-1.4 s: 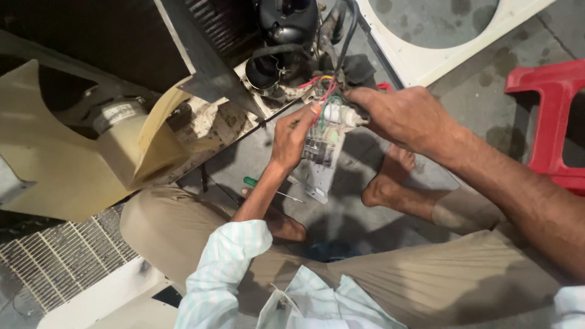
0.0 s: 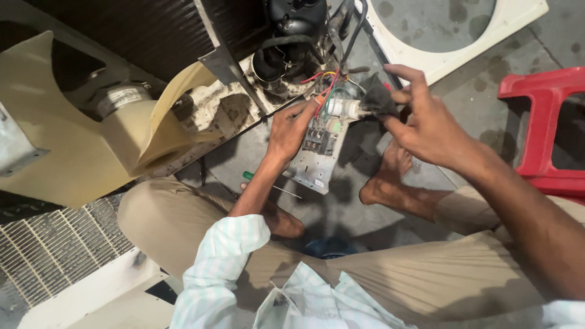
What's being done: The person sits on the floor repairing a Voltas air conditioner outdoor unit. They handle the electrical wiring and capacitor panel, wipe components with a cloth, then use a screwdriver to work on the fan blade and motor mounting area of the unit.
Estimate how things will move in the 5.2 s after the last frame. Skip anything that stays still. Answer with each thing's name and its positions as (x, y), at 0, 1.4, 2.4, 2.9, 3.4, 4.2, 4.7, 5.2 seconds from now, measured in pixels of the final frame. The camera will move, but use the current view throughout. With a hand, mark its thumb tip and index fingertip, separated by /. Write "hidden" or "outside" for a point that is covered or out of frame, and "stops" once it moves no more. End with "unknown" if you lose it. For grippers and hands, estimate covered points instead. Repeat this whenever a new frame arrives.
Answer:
metal capacitor and wiring panel: (324, 135) (334, 135) (325, 126) (330, 123) (326, 122) (332, 123) (328, 122) (325, 121)
dark grey cloth: (380, 99) (386, 111) (379, 132) (384, 107) (407, 136) (381, 83) (365, 105) (430, 120)
left hand: (318, 102)/(321, 107) (325, 103)/(333, 115) (319, 106)/(295, 98) (324, 105)/(301, 95) (320, 104)/(298, 95) (328, 112)/(301, 91) (315, 110)/(294, 93) (308, 111)/(293, 94)
right hand: (386, 119)/(393, 70) (387, 122)/(394, 96) (375, 141)/(373, 127) (378, 104)/(386, 90) (425, 109)/(421, 102) (366, 110)/(380, 104) (363, 121)/(382, 123) (460, 74)/(484, 72)

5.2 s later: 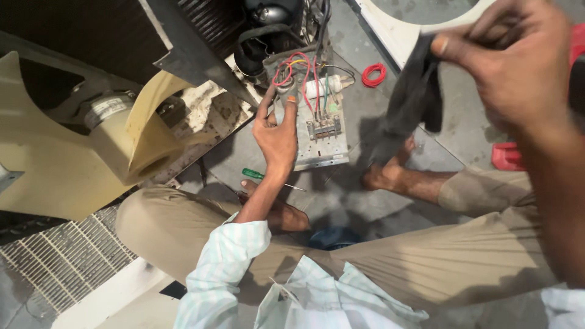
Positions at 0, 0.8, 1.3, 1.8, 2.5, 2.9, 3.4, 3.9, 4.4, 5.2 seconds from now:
metal capacitor and wiring panel: (311, 111) (316, 114) (317, 117) (316, 125) (317, 128) (313, 123) (310, 119) (308, 116) (313, 114) (322, 123)
dark grey cloth: (411, 101) (372, 87) (348, 64) (353, 75) (366, 97) (362, 100) (370, 155) hidden hidden (381, 80)
left hand: (291, 103)/(276, 87) (297, 101)/(288, 88) (298, 100)/(291, 83) (299, 106)/(296, 89) (300, 109)/(301, 95) (290, 102)/(293, 89) (297, 105)/(309, 103) (289, 103)/(287, 102) (292, 107)/(300, 109) (298, 105)/(316, 110)
right hand: (438, 48)/(463, 43) (391, 83)/(378, 77) (356, 108)/(359, 88) (366, 102)/(374, 89) (375, 93)/(373, 70) (387, 91)/(390, 54) (378, 127)/(375, 120) (372, 112)/(378, 115) (313, 172)/(312, 156) (403, 73)/(405, 74)

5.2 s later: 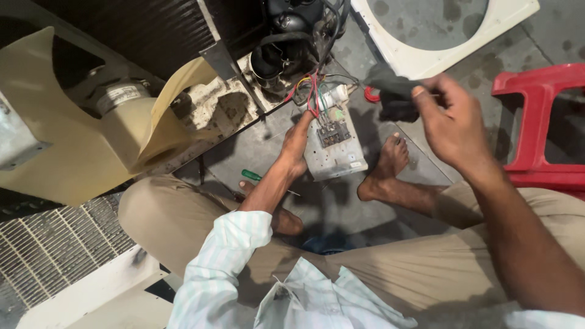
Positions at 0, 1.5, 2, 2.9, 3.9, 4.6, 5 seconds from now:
metal capacitor and wiring panel: (331, 130) (323, 125) (325, 125) (319, 118) (321, 119) (320, 125) (322, 128)
dark grey cloth: (395, 93) (356, 124) (365, 122) (403, 104) (356, 110) (356, 121) (372, 139)
left hand: (310, 110)/(325, 117) (318, 112)/(311, 108) (319, 111)/(310, 106) (311, 105)/(303, 113) (310, 109)/(310, 112) (313, 116)/(314, 109) (301, 114)/(310, 117)
right hand: (417, 88)/(417, 90) (355, 150)/(340, 132) (380, 143)/(374, 132) (426, 85)/(420, 85) (354, 149)/(364, 92) (351, 149)/(353, 116) (357, 152)/(360, 127)

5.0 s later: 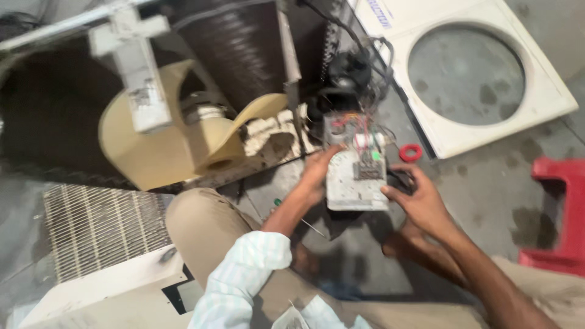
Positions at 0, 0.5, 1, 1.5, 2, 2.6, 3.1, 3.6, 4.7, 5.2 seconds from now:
metal capacitor and wiring panel: (357, 164) (363, 173) (342, 146) (341, 141) (338, 148) (334, 142) (334, 145) (339, 143) (343, 136) (344, 141)
dark grey cloth: (400, 181) (405, 181) (393, 165) (384, 150) (381, 156) (379, 165) (379, 162) (362, 175) (361, 167) (363, 166)
left hand: (341, 149)/(348, 154) (352, 169)/(356, 176) (342, 151)/(331, 142) (339, 146)/(331, 134) (338, 151)/(331, 142) (333, 145)/(327, 139) (322, 144)/(325, 143) (328, 151)/(316, 149) (334, 148)/(331, 150) (337, 154)/(333, 154)
right hand: (385, 190)/(391, 169) (391, 186)/(397, 171) (372, 181)/(386, 158) (368, 162)/(386, 133) (367, 174)/(385, 149) (371, 189)/(369, 170) (361, 186)/(374, 160) (340, 210)/(347, 170) (342, 199)/(353, 164) (340, 199)/(351, 162)

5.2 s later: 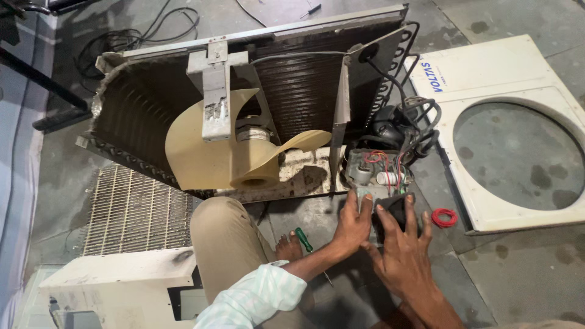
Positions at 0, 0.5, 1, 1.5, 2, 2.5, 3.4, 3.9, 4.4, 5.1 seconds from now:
metal capacitor and wiring panel: (378, 187) (375, 189) (373, 194) (372, 195) (374, 198) (381, 203) (378, 200) (379, 204) (377, 204) (383, 212)
dark grey cloth: (393, 215) (396, 212) (398, 227) (391, 228) (387, 245) (461, 238) (393, 239) (395, 238) (405, 235) (434, 251)
left hand: (368, 198)/(364, 198) (359, 189)/(351, 185) (358, 185)/(345, 183) (360, 187)/(351, 184) (367, 193)/(363, 190) (373, 199)/(359, 186) (366, 198)/(362, 197) (364, 199)/(362, 195) (368, 200)/(360, 195) (373, 207)/(359, 199)
right hand: (364, 243)/(381, 209) (365, 246)/(380, 221) (382, 244)/(392, 232) (384, 240)/(392, 231) (379, 246)/(378, 232) (491, 240)/(482, 224) (366, 256)/(373, 241) (356, 269)/(365, 245) (403, 251)/(408, 242) (438, 258)/(445, 249)

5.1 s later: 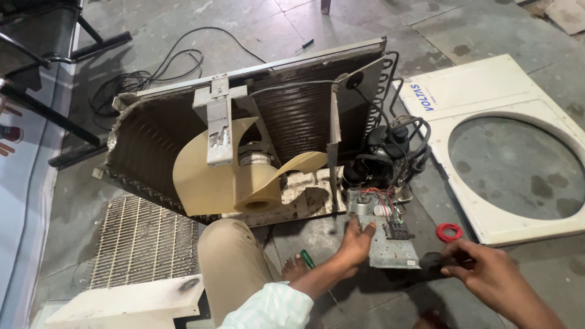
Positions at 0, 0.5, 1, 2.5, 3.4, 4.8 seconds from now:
metal capacitor and wiring panel: (384, 228) (382, 222) (384, 224) (381, 208) (376, 202) (406, 211)
dark grey cloth: (437, 263) (378, 255) (381, 257) (396, 235) (388, 226) hidden
left hand: (373, 223)/(360, 216) (376, 221)/(374, 218) (375, 222)/(370, 220) (374, 220)/(373, 211) (365, 205)/(377, 210) (381, 211)/(379, 203)
right hand: (441, 270)/(447, 261) (387, 268)/(384, 252) (377, 284)/(390, 257) (366, 272)/(394, 238) (380, 261)/(380, 236) (453, 233)/(453, 217)

